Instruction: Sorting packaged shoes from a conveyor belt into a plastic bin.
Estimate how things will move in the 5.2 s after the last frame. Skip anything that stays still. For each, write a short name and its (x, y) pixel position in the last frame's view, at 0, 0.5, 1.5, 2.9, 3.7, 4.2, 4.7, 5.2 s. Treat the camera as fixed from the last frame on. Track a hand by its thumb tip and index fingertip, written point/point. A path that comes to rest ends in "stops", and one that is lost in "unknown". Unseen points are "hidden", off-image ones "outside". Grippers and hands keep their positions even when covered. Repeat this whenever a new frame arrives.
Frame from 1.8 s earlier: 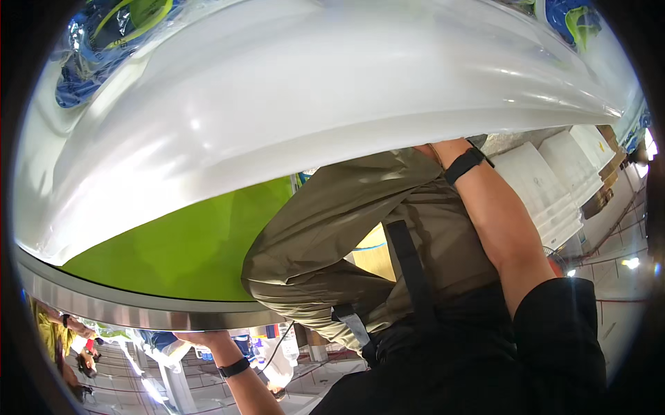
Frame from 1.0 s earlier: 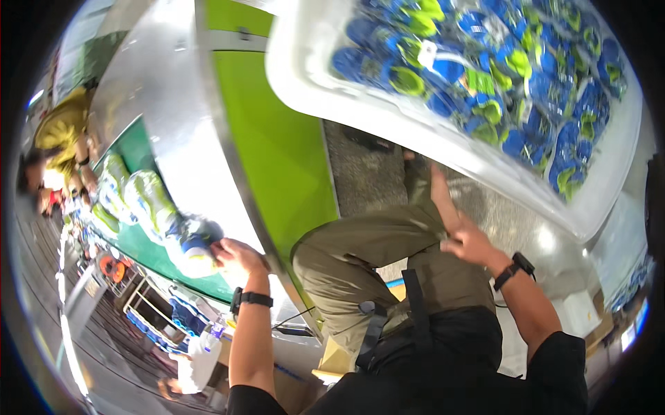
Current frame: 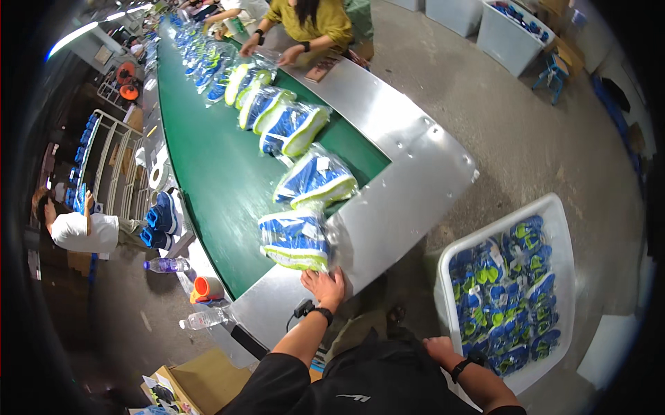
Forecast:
bagged pair of blue and lime sneakers: (296, 240) (305, 241) (310, 239) (335, 251) (428, 285) (493, 320) (519, 345) (516, 337)
bagged pair of blue and lime sneakers: (315, 182) (315, 182) (322, 181) (380, 217) (465, 323) (501, 371) (517, 371) (517, 371)
left hand: (338, 269)/(323, 271) (289, 261)/(278, 271) (297, 256)/(309, 251) (308, 243)/(325, 245) (428, 272)/(434, 282) (518, 326)/(509, 320) (485, 304)/(481, 301) (380, 277)/(376, 278)
right hand: (424, 348)/(427, 346) (402, 205)/(402, 206) (344, 193)/(349, 173) (402, 220)/(389, 223) (483, 344)/(478, 341) (511, 397)/(509, 393) (495, 388)/(496, 387) (483, 359)/(483, 357)

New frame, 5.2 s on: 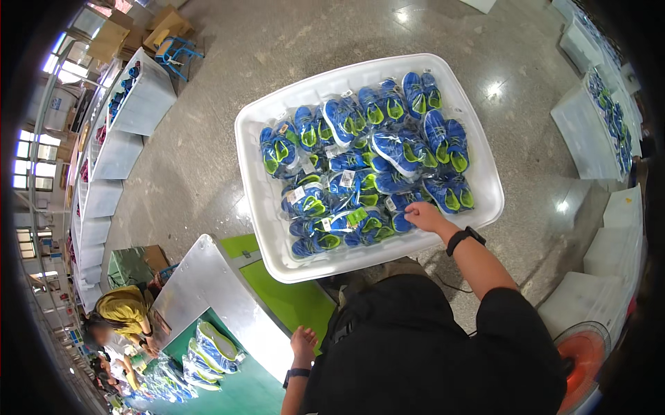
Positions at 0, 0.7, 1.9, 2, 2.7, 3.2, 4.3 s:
bagged pair of blue and lime sneakers: (401, 151) (401, 151) (403, 149) (406, 147) (342, 134) stops
bagged pair of blue and lime sneakers: (217, 347) (217, 347) (217, 347) (217, 347) (217, 347) (237, 321) (226, 329)
left hand: (298, 327)/(302, 327) (304, 343)/(308, 342) (317, 326)/(317, 325) (315, 327)/(315, 325) (287, 349)/(289, 348) (240, 342)/(246, 345) (248, 347)/(228, 350)
right hand: (405, 218)/(407, 212) (428, 157)/(440, 143) (393, 165)/(398, 145) (396, 165)/(400, 147) (404, 233)/(408, 231) (327, 256)/(323, 251) (301, 279)/(300, 275)

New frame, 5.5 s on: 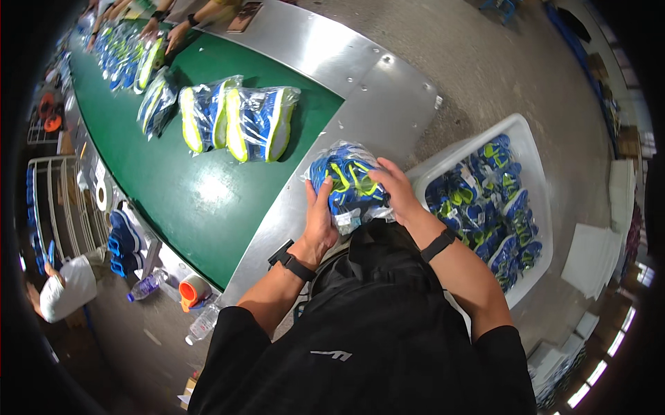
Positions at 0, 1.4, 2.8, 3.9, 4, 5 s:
bagged pair of blue and lime sneakers: (348, 183) (398, 175) (383, 180) (416, 213) (421, 214) (487, 229)
bagged pair of blue and lime sneakers: (261, 123) (289, 180) (317, 205) (355, 195) (361, 196) (484, 212)
left hand: (329, 180)/(315, 177) (273, 196)/(244, 184) (300, 237)/(284, 216) (348, 203)/(347, 182) (354, 204)/(354, 183) (436, 214)/(433, 204)
right hand: (373, 172)/(374, 162) (425, 195)/(423, 177) (396, 206)/(397, 177) (458, 233)/(453, 223) (460, 238)/(455, 226) (469, 274)/(469, 270)

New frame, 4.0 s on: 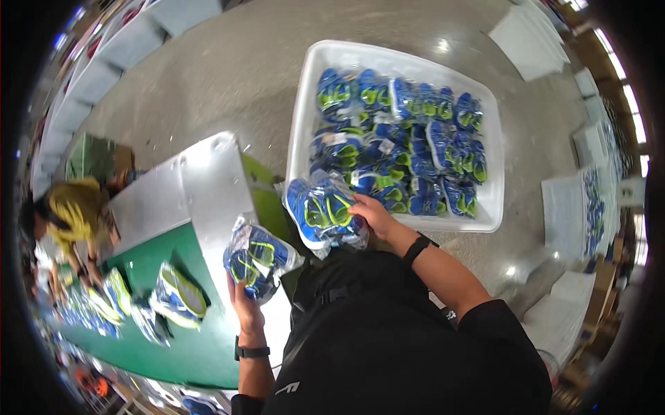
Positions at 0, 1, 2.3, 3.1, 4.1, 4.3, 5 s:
bagged pair of blue and lime sneakers: (325, 212) (410, 143) stops
bagged pair of blue and lime sneakers: (260, 259) (382, 138) stops
bagged pair of blue and lime sneakers: (179, 296) (179, 296) (202, 284) (233, 270) (308, 231) (331, 198) (334, 135)
left hand: (244, 282)/(237, 264) (327, 204)/(320, 197) (199, 298)/(199, 307) (229, 298)/(225, 291) (277, 239)/(282, 235) (272, 254)/(276, 250) (250, 290)/(256, 286)
right hand: (350, 208)/(345, 198) (423, 200)/(422, 196) (365, 228)/(361, 223) (344, 230)/(340, 224) (319, 210)/(320, 205) (348, 182)/(351, 170) (366, 221)/(367, 225)

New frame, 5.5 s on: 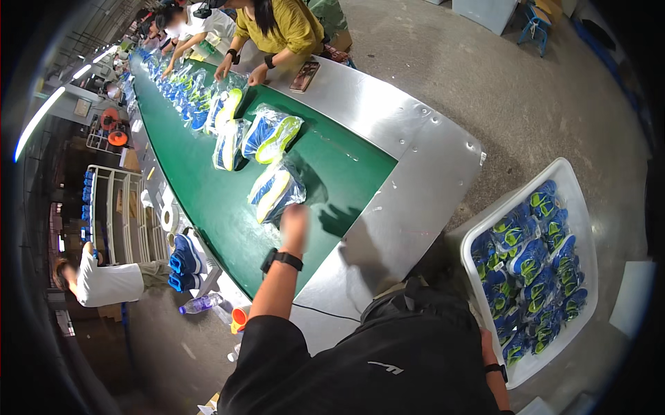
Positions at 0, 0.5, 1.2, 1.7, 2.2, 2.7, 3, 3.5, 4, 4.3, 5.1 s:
bagged pair of blue and lime sneakers: (276, 191) (292, 199) (318, 236) (459, 272) (507, 288) (521, 271) (518, 268) (495, 257) (485, 253) (492, 256) hidden
bagged pair of blue and lime sneakers: (271, 134) (271, 134) (271, 134) (271, 134) (271, 134) (271, 134) (271, 134) (271, 134) (271, 134) (271, 134) (304, 154)
left hand: (305, 206)/(297, 203) (307, 218)/(291, 208) (295, 241)/(312, 228) (443, 248)/(459, 261) (465, 272)/(463, 273) (411, 269)/(409, 266) (389, 279)/(390, 276) (376, 285)/(372, 284) (355, 301)/(349, 298) (353, 288)/(347, 285) (319, 178)/(307, 175)
right hand: (470, 335)/(472, 336) (473, 320)/(473, 314) (476, 296)/(475, 291) (484, 278)/(481, 260) (508, 300)/(504, 296) (529, 285)/(532, 283) (522, 282)/(514, 282) (485, 283)/(487, 278) (465, 275)/(466, 266) (478, 280)/(477, 274) (472, 322)/(471, 320)

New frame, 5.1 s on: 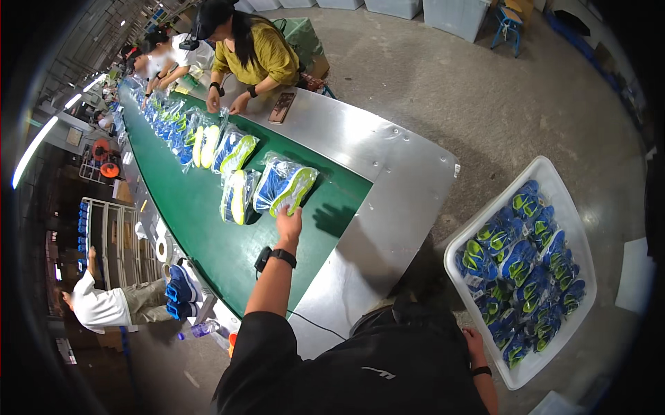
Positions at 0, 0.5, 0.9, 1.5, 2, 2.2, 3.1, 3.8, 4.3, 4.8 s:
bagged pair of blue and lime sneakers: (285, 186) (293, 204) (317, 237) (326, 231) (420, 262) (440, 271) (496, 304) (496, 305) (495, 304) (502, 302)
left hand: (299, 208)/(289, 205) (330, 233)/(305, 222) (326, 253)/(324, 246) (311, 247)/(322, 240) (406, 270)/(415, 261) (446, 275)/(456, 271) (393, 283)/(388, 278) (353, 303)/(347, 299) (346, 320)/(339, 315) (343, 297)/(340, 292)
right hand: (464, 332)/(463, 331) (470, 333)/(471, 329) (471, 317)/(469, 314) (473, 306)/(472, 303) (467, 281)/(470, 262) (470, 294)/(470, 280) (480, 317)/(486, 312) (480, 304)/(488, 294) (482, 302)/(483, 292) (489, 294)/(494, 288)

